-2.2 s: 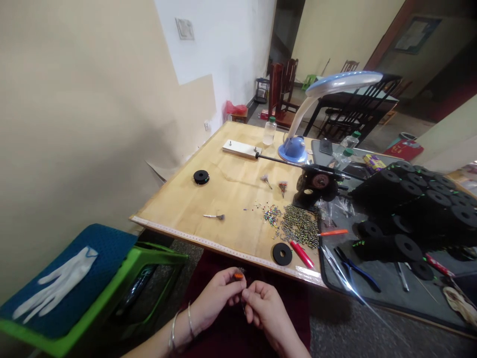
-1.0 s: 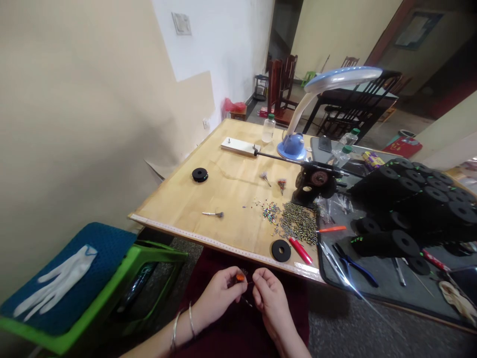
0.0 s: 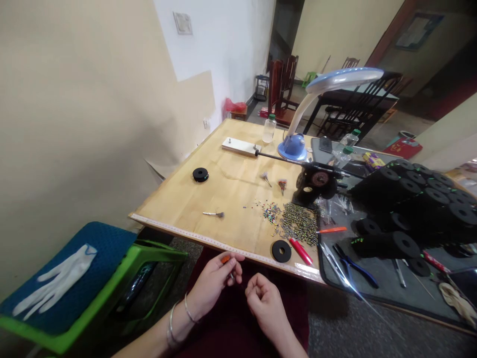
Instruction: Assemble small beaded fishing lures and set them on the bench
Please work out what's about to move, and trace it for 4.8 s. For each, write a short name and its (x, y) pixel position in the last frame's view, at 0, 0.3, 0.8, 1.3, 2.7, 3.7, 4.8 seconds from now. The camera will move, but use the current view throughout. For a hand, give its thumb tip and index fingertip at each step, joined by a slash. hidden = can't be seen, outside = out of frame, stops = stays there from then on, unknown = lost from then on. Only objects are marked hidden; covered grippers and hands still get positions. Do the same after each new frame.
orange-banded bundle of line stoppers on wire loops: (226, 259) (222, 255) (219, 263) (228, 263) hidden (245, 226) (245, 226)
gray bundle of line stoppers with white stem: (215, 214) (215, 214) (215, 214) (215, 214) (215, 214) (221, 211) (240, 274)
left hand: (238, 258)/(242, 260) (233, 252)/(237, 254) (233, 264)/(235, 269) (246, 268)/(242, 276) (245, 227)/(251, 225) (218, 215)/(221, 217) (250, 281)/(243, 284)
right hand: (247, 291)/(250, 296) (248, 289)/(253, 293) (255, 276)/(258, 284) (250, 284)/(248, 292) (275, 269)/(272, 275) (265, 269)/(263, 275) (249, 274)/(250, 283)

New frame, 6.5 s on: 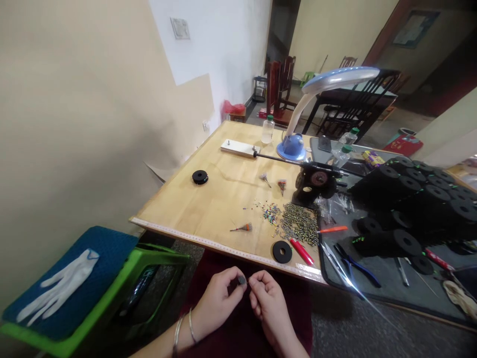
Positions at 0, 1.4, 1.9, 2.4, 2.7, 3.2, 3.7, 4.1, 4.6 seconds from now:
gray bundle of line stoppers with white stem: (241, 280) (232, 265) (231, 262) (227, 267) (234, 265) (233, 268) (223, 225) (220, 224) (217, 223)
left hand: (245, 283)/(244, 290) (238, 266)/(242, 271) (236, 262)/(239, 266) (237, 272)/(238, 275) (248, 272)/(244, 279) (245, 270)/(244, 280) (224, 228)/(227, 231) (238, 229)/(245, 223) (265, 245)/(267, 248)
right hand: (251, 275)/(252, 284) (239, 289)/(240, 293) (245, 291)/(248, 294) (246, 279)/(251, 289) (247, 282)/(247, 290) (243, 273)/(243, 277) (258, 269)/(261, 277) (263, 268)/(262, 275) (276, 269)/(274, 276)

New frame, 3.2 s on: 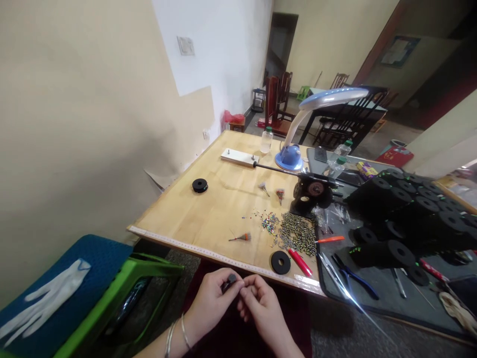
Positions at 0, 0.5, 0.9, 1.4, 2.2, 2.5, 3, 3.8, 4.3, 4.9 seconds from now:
gray bundle of line stoppers with white stem: (231, 279) (222, 234) (219, 233) (215, 232) stops
left hand: (243, 281)/(242, 292) (223, 237)/(225, 241) (236, 238)/(243, 233) (264, 255)/(266, 258) (267, 275)/(265, 280) (273, 249)/(277, 252) (276, 242)/(274, 249) (260, 284)/(254, 276) (258, 284)/(251, 273) (257, 285)/(251, 273)
right hand: (241, 284)/(241, 289) (257, 279)/(259, 288) (262, 279)/(260, 286) (274, 279)/(272, 287) (265, 285)/(264, 293) (274, 283)/(272, 292) (278, 284)/(273, 292) (255, 292)/(257, 302) (251, 292)/(254, 302) (251, 292)/(254, 302)

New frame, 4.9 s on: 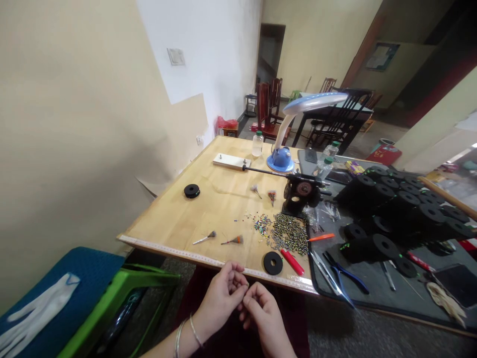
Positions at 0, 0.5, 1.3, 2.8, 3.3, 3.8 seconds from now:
left hand: (249, 287)/(243, 275) (247, 286)/(244, 275) (241, 287)/(246, 276) (169, 253)/(164, 262) (221, 296)/(226, 304) (229, 280)/(226, 290)
right hand: (242, 293)/(246, 304) (244, 292)/(247, 301) (246, 284)/(248, 294) (257, 265)/(252, 265) (230, 300)/(227, 280) (235, 290)/(238, 300)

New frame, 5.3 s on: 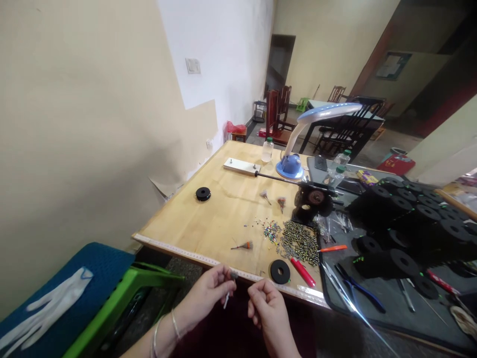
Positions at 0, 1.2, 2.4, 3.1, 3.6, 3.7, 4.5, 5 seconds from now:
gray bundle of line stoppers with white stem: (232, 279) (235, 292) (234, 292) (236, 299) (228, 292) (228, 286) stops
left hand: (236, 279)/(231, 280) (248, 297)/(240, 302) (243, 298)/(238, 303) (242, 306)/(241, 309) (241, 298)/(241, 301) (239, 296)/(241, 292) (239, 297)/(240, 292) (244, 296)/(247, 290)
right hand: (250, 285)/(252, 298) (244, 291)/(245, 302) (241, 294)/(245, 308) (251, 287)/(251, 301) (242, 297)/(245, 305) (241, 302)/(245, 310) (249, 296)/(253, 306) (252, 298)/(255, 305)

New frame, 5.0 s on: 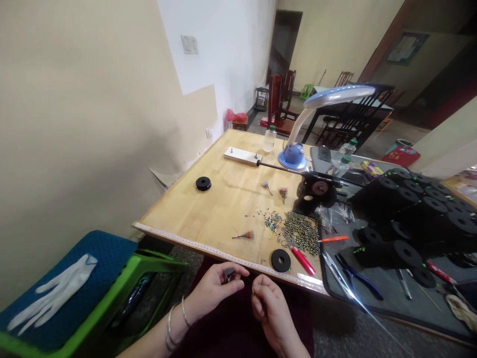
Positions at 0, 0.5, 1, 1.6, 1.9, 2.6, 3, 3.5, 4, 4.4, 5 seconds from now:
orange-banded bundle of line stoppers on wire loops: (247, 235) (247, 235) (247, 235) (247, 235) (247, 235) (244, 267) (247, 278) (243, 279) (235, 277) (236, 276) (238, 280)
gray bundle of line stoppers with white stem: (228, 272) (227, 273) (229, 276) hidden hidden (219, 236) stops
left hand: (246, 284)/(248, 278) (244, 283)/(244, 278) (244, 278)/(243, 286) (219, 232)/(226, 226) (241, 237)/(246, 227) (253, 275)/(253, 273) (257, 286)/(252, 289) (256, 286)/(249, 287) (251, 278)/(244, 284) (249, 280)/(243, 284) (251, 283)/(245, 290)
right hand: (253, 285)/(256, 292) (251, 287)/(253, 295) (251, 282)/(251, 266) (260, 272)/(261, 281) (264, 271)/(265, 280) (263, 273)/(262, 281) (256, 275)/(255, 284) (255, 276)/(255, 286) (251, 280)/(253, 295) (251, 280)/(252, 295) (253, 277)/(253, 290)

